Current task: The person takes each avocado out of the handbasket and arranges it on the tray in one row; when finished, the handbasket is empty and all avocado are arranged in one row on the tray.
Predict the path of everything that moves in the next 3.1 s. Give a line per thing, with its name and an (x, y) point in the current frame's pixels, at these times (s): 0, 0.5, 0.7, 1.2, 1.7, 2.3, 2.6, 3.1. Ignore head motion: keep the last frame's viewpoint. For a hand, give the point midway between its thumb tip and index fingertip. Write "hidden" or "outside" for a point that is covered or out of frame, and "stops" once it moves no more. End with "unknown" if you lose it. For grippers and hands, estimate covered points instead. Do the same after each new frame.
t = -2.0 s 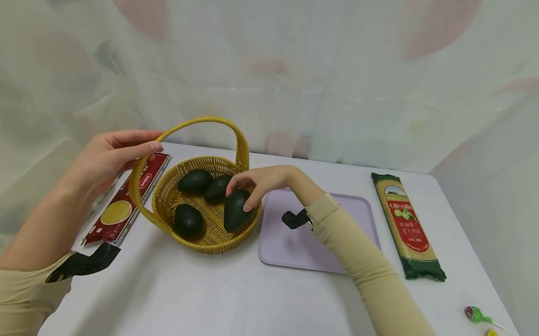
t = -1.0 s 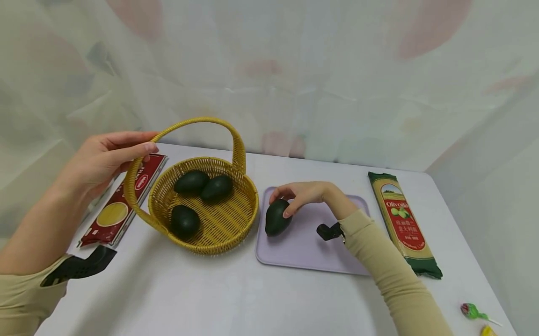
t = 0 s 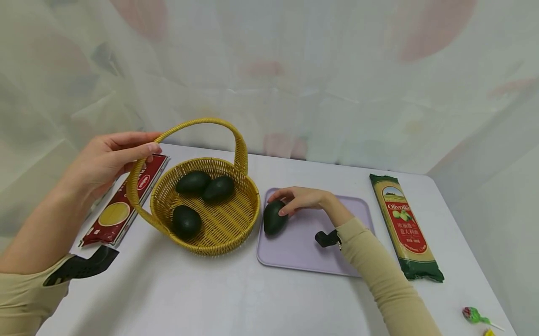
right hand: (268, 209) (267, 208) (267, 208) (268, 209) (268, 202) (260, 186) (244, 181) (214, 176)

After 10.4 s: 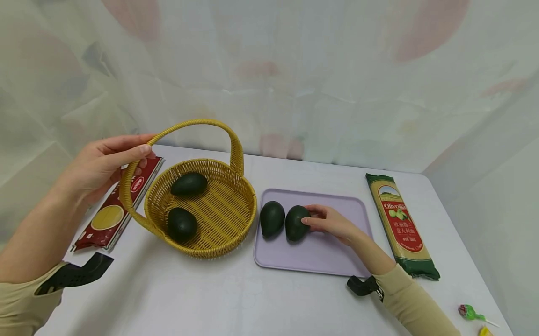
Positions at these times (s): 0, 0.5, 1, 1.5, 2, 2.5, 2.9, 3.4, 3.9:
right hand: (297, 216) (298, 216) (299, 215) (303, 210) (302, 201) (284, 194) (261, 191) (226, 192) (193, 193)

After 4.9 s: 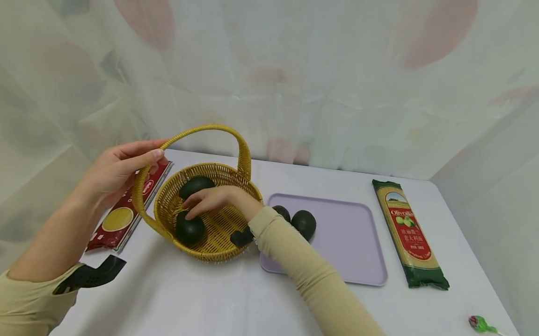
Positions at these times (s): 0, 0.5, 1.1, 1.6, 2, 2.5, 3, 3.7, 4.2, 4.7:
dark green avocado: (190, 229) (194, 230) (201, 232) (201, 231) (202, 225) (212, 215) (230, 207) (278, 201) (315, 212) (332, 222)
right hand: (177, 214) (180, 219) (190, 229) (191, 227) (194, 222) (203, 214) (220, 205) (272, 199) (309, 209) (327, 218)

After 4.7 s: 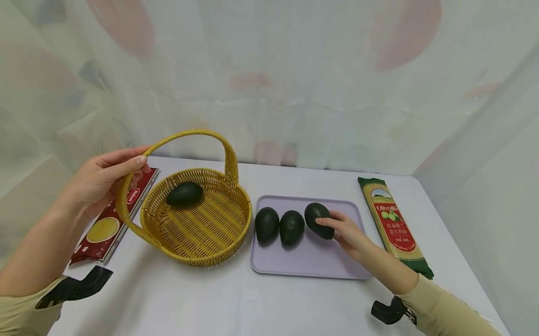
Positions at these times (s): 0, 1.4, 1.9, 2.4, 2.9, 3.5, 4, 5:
dark green avocado: (320, 220) (317, 230) (317, 229) (316, 228) stops
right hand: (315, 217) (315, 226) (315, 226) (316, 227) (316, 227) (322, 216) (293, 204) (215, 199)

